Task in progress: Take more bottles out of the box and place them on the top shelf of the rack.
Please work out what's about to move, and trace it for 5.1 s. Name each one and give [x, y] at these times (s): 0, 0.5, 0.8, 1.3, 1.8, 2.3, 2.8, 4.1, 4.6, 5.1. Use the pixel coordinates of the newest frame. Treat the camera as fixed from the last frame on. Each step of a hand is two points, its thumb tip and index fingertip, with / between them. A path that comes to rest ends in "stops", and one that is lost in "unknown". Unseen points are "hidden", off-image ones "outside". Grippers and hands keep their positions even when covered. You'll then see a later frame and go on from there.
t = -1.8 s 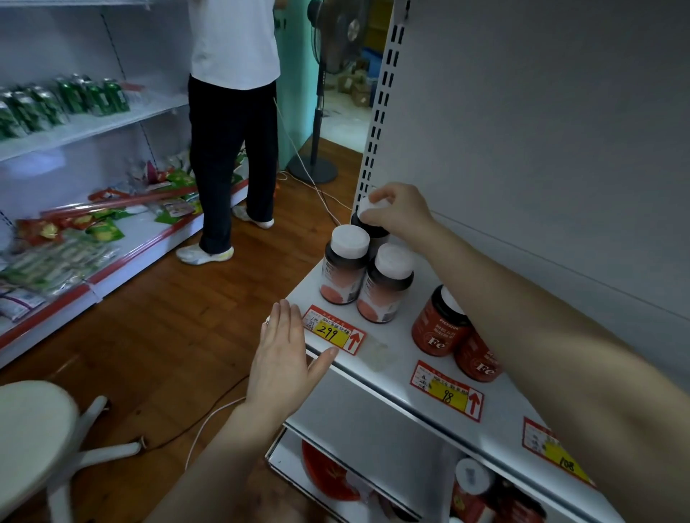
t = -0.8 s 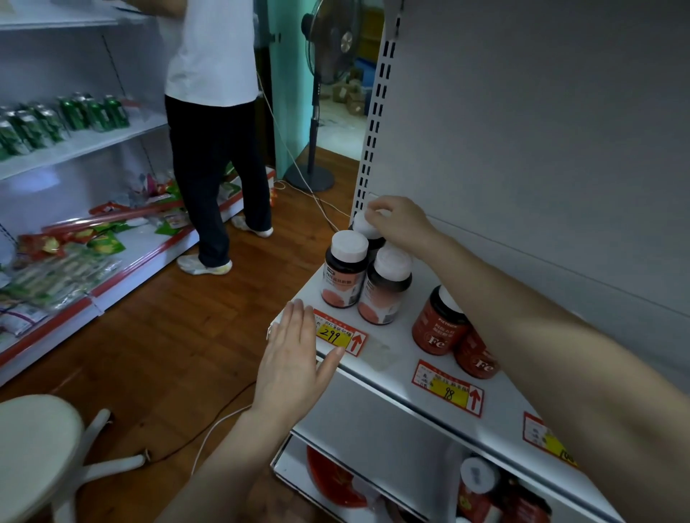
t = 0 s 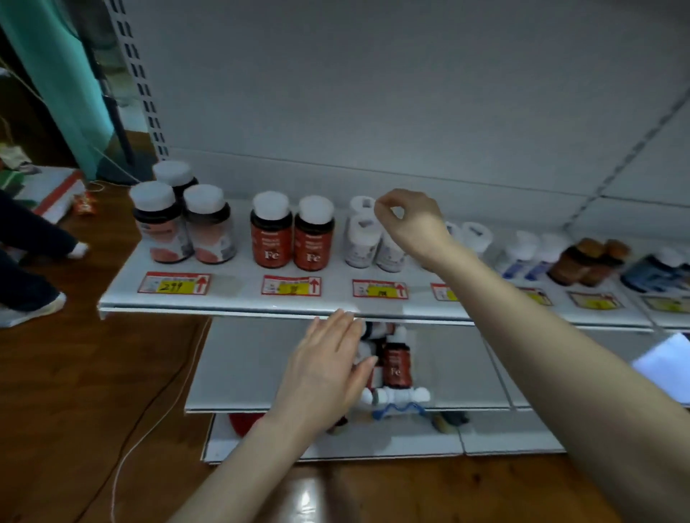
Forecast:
red Fe bottle with white cap: [397, 362] [397, 362] [397, 362] [397, 362] [401, 363] [407, 371] [448, 395] [314, 215] [272, 146] [281, 150]
white bottle with white and gold label: [365, 352] [365, 352] [365, 352] [365, 352] [364, 351] [369, 362] [398, 415] [236, 313] [174, 282] [199, 251]
left hand: [368, 355]/[352, 324] [477, 424]/[434, 398] [426, 434]/[397, 416] [370, 382]/[355, 368] [364, 362]/[343, 344] [375, 369]/[361, 358] [405, 425]/[378, 400] [256, 304]/[210, 268] [195, 273]/[151, 239] [215, 246]/[176, 215]
right hand: [379, 202]/[376, 206] [508, 320]/[497, 314] [466, 369]/[458, 359] [394, 367]/[408, 356] [393, 371]/[407, 353] [400, 385]/[412, 354] [441, 414]/[455, 365] [296, 195]/[316, 186] [245, 117]/[283, 105] [260, 132]/[291, 117]

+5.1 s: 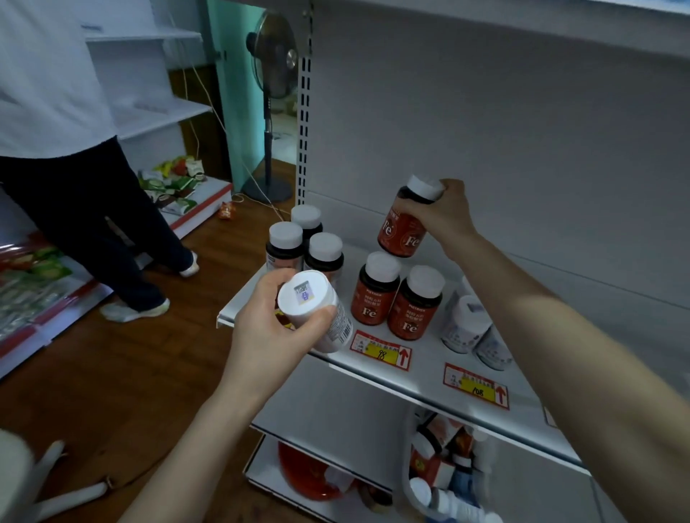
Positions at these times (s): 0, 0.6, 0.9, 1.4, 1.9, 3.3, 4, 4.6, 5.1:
red Fe bottle with white cap: [408, 218] [394, 243] [398, 255] [390, 254] stops
white bottle with white and gold label: [316, 311] [327, 301] [323, 301] [328, 305] [326, 306] [570, 389] outside [668, 383] [612, 300]
left hand: [330, 307]/[306, 271] [339, 300]/[319, 267] [335, 300]/[311, 267] [340, 305]/[318, 272] [337, 305]/[318, 275] [593, 426]/[559, 360] outside [588, 455]/[552, 416] [571, 445]/[527, 422]
right hand: [393, 200]/[424, 189] [379, 237]/[399, 212] [382, 248]/[399, 227] [380, 236]/[394, 239] [391, 223]/[399, 225] [612, 362]/[600, 355] outside outside [631, 287]/[630, 266]

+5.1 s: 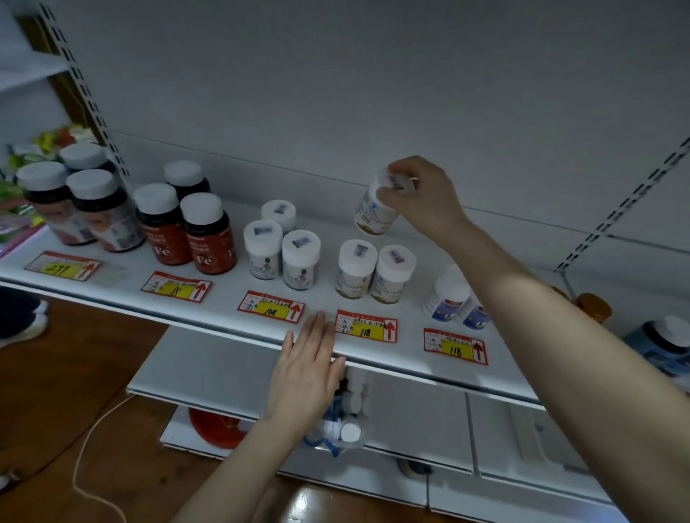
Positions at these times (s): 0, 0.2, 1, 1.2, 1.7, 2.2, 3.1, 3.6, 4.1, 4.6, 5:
white bottle with white and gold label: [381, 204] [371, 215] [357, 234] [358, 234] [364, 234] stops
dark bottle with pink label and white cap: [292, 364] [292, 364] [292, 364] [292, 364] [292, 364] [292, 364] [306, 358] [288, 376] [277, 421] [229, 462] [201, 493]
small white bottle with blue label: [332, 357] [332, 357] [332, 357] [332, 357] [332, 357] [332, 357] [332, 357] [335, 353] [330, 408] [334, 458] [372, 463]
left hand: [340, 343]/[327, 333] [339, 347]/[326, 328] [339, 345]/[324, 326] [339, 344]/[322, 328] [347, 403]/[338, 360] [247, 486]/[248, 453] [304, 385]/[287, 369] [291, 386]/[273, 359] [281, 423]/[263, 395] [233, 453]/[212, 413] [217, 469]/[191, 415]
right hand: [382, 186]/[389, 167] [364, 197]/[365, 179] [354, 223]/[353, 220] [358, 220]/[355, 222] [365, 227]/[363, 221] [338, 406]/[342, 393] [334, 376]/[346, 360] [337, 355]/[347, 341] [341, 414]/[353, 392] [373, 447]/[379, 427] [422, 420]/[427, 457]

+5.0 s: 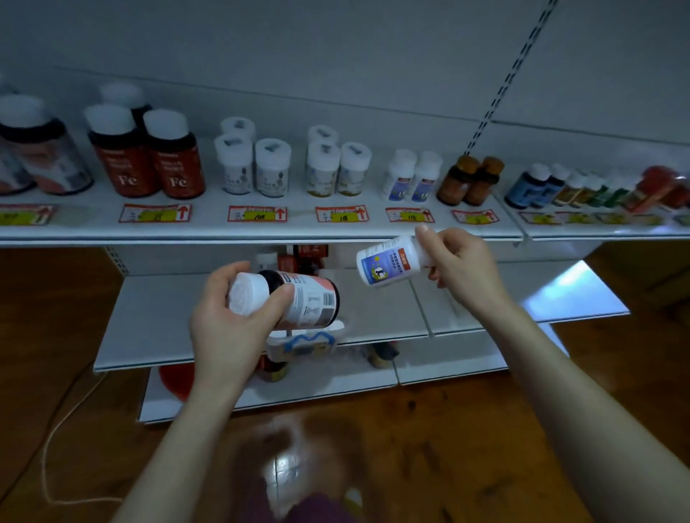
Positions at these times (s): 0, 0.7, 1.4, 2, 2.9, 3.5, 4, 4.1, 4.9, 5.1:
dark bottle with pink label and white cap: [288, 300] [424, 199] [398, 196] [383, 191] [346, 144] [114, 139] outside outside [46, 83] [49, 98]
small white bottle with blue label: [394, 260] [456, 113] [397, 146] [385, 156] stops
left hand: [292, 285]/[253, 263] [431, 186]/[387, 163] [381, 181]/[361, 173] [384, 170]/[340, 159] [372, 178]/[326, 134] [147, 163]/[62, 144] [41, 172]/outside [27, 159]/outside [11, 207]/outside [19, 213]/outside
right hand: [419, 224]/[423, 256] [479, 75]/[480, 84] [391, 121]/[402, 126] [386, 133]/[387, 129] [351, 140]/[348, 129] [118, 85]/[104, 68] outside outside [10, 47]/[15, 29] [22, 79]/[27, 63]

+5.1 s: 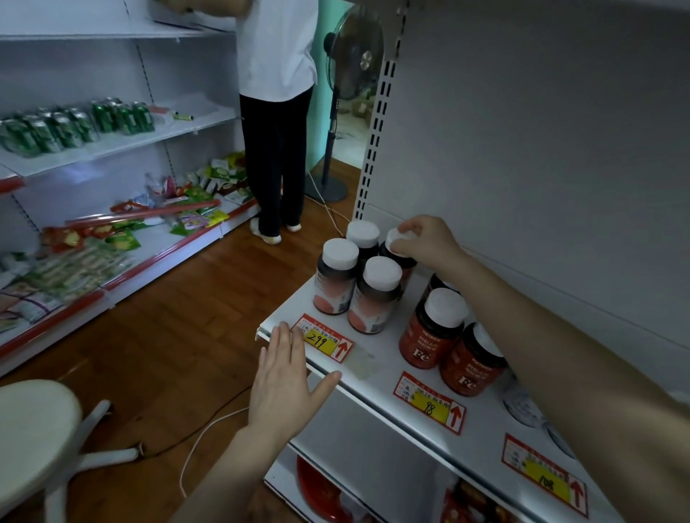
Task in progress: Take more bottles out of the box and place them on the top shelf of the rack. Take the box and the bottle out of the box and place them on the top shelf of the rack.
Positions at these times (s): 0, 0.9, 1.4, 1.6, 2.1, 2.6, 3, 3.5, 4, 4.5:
brown bottle with orange cap: [483, 496] [483, 496] [483, 496] [483, 496] [483, 496] [483, 496] [483, 496] [490, 507] outside outside
left hand: [338, 371]/[294, 316] [422, 507]/[400, 436] outside outside outside outside/[468, 500] outside/[480, 500] outside/[473, 522] outside outside
right hand: [391, 243]/[397, 226] [441, 289]/[436, 282] outside/[634, 497] outside outside outside outside/[525, 517] [495, 518]/[507, 500] outside outside

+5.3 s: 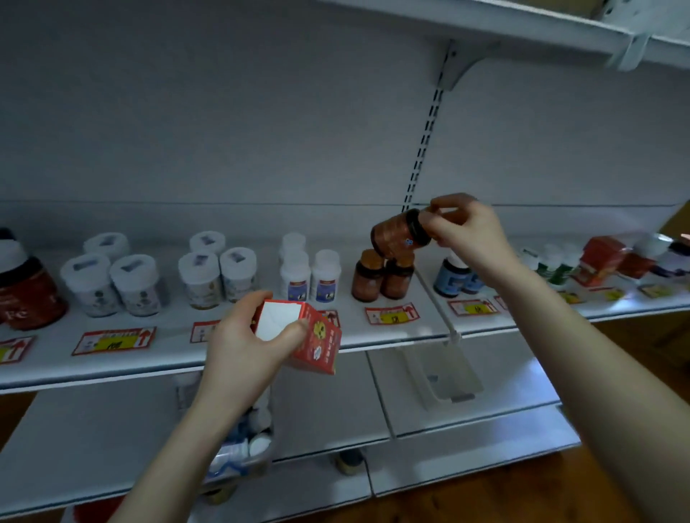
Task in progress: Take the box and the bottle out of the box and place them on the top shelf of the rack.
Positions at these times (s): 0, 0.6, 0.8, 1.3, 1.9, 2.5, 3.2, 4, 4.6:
brown bottle with orange cap: [402, 233] [370, 238] [367, 244] [371, 244] [371, 244] [371, 244] [371, 244] hidden hidden
small red carton with yellow cartoon: [301, 335] [306, 316] [303, 316] [310, 312] [346, 270] [381, 253] [646, 351] [688, 297] [625, 258]
left hand: [302, 320]/[277, 283] [330, 284]/[298, 271] [320, 286]/[294, 269] [321, 273]/[297, 259] [341, 223]/[335, 229] [356, 227]/[365, 234] [666, 371]/[650, 331] [640, 354]/[633, 327] [646, 324]/[622, 295]
right hand: [420, 210]/[426, 201] [358, 227]/[357, 213] [354, 239]/[353, 226] [371, 219]/[367, 217] [370, 250]/[363, 226] [439, 251]/[413, 248] outside outside [671, 252]/[659, 232]

